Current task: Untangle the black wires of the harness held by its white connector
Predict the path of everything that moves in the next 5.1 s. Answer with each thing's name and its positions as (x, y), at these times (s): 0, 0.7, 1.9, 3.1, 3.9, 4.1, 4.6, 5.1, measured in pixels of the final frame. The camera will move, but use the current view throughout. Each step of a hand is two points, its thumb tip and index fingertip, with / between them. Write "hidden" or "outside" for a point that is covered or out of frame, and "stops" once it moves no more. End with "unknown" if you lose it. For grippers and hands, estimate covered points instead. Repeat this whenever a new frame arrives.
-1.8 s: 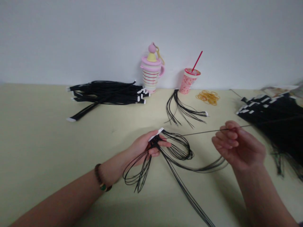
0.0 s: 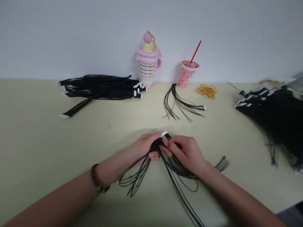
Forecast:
black wire harness with white connectors: (157, 144) (155, 138) (157, 138) (152, 137) stops
left hand: (163, 134)/(168, 145) (159, 125)/(164, 136) (159, 127)/(169, 134) (157, 126)/(163, 135) stops
right hand: (170, 143)/(174, 153) (193, 126)/(193, 131) (168, 145)/(162, 145) (184, 137)/(183, 141) (181, 148)/(181, 156) (180, 147)/(180, 155) stops

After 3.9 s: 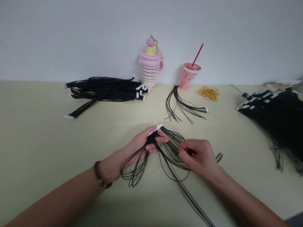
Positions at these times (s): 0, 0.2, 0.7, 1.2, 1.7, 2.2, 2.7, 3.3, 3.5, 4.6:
black wire harness with white connectors: (153, 137) (153, 138) (153, 138) (153, 139) (153, 138) (153, 138) (153, 138) (153, 138) (153, 139) (160, 147)
left hand: (157, 128)/(163, 134) (157, 128)/(163, 134) (158, 129)/(163, 134) (158, 128)/(164, 136) (158, 128)/(163, 135) (158, 128)/(164, 135) (159, 129)/(163, 135) (158, 128)/(163, 135) (158, 128)/(163, 135) (167, 136)/(170, 151)
right hand: (182, 150)/(182, 158) (182, 149)/(182, 157) (181, 150)/(182, 157) (180, 151)/(182, 158) (181, 150)/(181, 158) (181, 150)/(181, 158) (181, 151)/(181, 159) (180, 151)/(181, 158) (180, 151)/(181, 158) (174, 149)/(176, 157)

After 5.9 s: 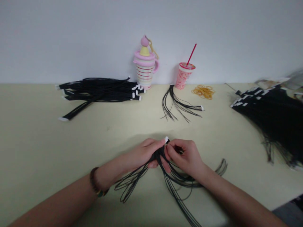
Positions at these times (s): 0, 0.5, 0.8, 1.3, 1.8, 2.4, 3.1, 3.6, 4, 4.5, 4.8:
black wire harness with white connectors: (159, 153) (159, 151) (151, 136) (151, 135) (157, 139) (156, 140) (153, 141) (152, 139) (152, 140) (152, 141) (157, 147)
left hand: (167, 140)/(167, 160) (166, 137)/(169, 156) (156, 125)/(161, 136) (152, 124)/(159, 131) (159, 129)/(169, 136) (158, 128)/(167, 136) (158, 129)/(163, 141) (158, 130)/(162, 140) (158, 131)/(163, 140) (158, 130)/(162, 142) (163, 135)/(167, 149)
right hand: (168, 148)/(169, 157) (166, 144)/(167, 155) (187, 127)/(179, 130) (182, 132)/(184, 126) (163, 146)/(160, 150) (171, 146)/(168, 147) (192, 126)/(190, 119) (173, 147)/(174, 152) (173, 146)/(174, 153) (173, 146)/(175, 153) (170, 146)/(171, 153)

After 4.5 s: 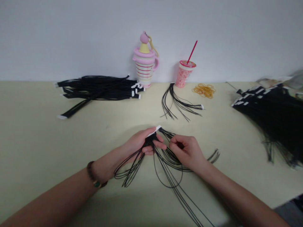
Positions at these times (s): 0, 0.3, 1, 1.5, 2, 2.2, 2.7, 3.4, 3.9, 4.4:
black wire harness with white connectors: (151, 139) (155, 146) (157, 148) (151, 138) (153, 137) (156, 137) (156, 139) (158, 143) (157, 140) (150, 134)
left hand: (156, 129)/(161, 140) (162, 133)/(166, 148) (165, 135)/(168, 154) (155, 126)/(163, 137) (154, 125)/(164, 134) (156, 126)/(167, 135) (157, 128)/(168, 136) (162, 132)/(170, 139) (158, 130)/(167, 136) (153, 124)/(160, 133)
right hand: (172, 145)/(173, 152) (168, 145)/(170, 152) (167, 145)/(169, 153) (187, 120)/(184, 125) (165, 149)/(162, 149) (163, 143)/(157, 150) (163, 146)/(160, 149) (162, 146)/(160, 156) (167, 148)/(162, 145) (241, 106)/(240, 102)

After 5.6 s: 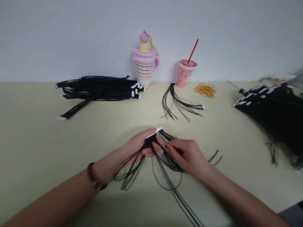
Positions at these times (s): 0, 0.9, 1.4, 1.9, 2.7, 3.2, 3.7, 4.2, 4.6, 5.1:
black wire harness with white connectors: (151, 141) (151, 141) (152, 141) (151, 141) (152, 142) (152, 142) (153, 143) (156, 148) (147, 132) (149, 134)
left hand: (156, 129)/(162, 143) (158, 130)/(162, 143) (158, 130)/(162, 143) (159, 130)/(162, 144) (157, 132)/(163, 146) (156, 131)/(162, 145) (157, 131)/(162, 146) (162, 134)/(167, 152) (150, 121)/(156, 131) (149, 123)/(157, 131)
right hand: (169, 148)/(173, 157) (170, 147)/(175, 156) (169, 147)/(173, 157) (170, 147)/(175, 156) (169, 147)/(168, 151) (169, 146)/(171, 151) (168, 147)/(169, 151) (167, 146)/(166, 150) (191, 124)/(188, 123) (182, 131)/(182, 127)

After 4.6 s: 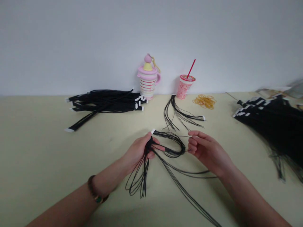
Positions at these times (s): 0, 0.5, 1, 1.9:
black wire harness with white connectors: (150, 144) (152, 145) (157, 149) (161, 154)
left hand: (153, 133)/(159, 143) (152, 135)/(160, 143) (157, 137)/(167, 147) (162, 143)/(172, 152)
right hand: (192, 137)/(189, 135) (184, 143)/(183, 139) (167, 160)/(161, 160) (164, 161)/(162, 169)

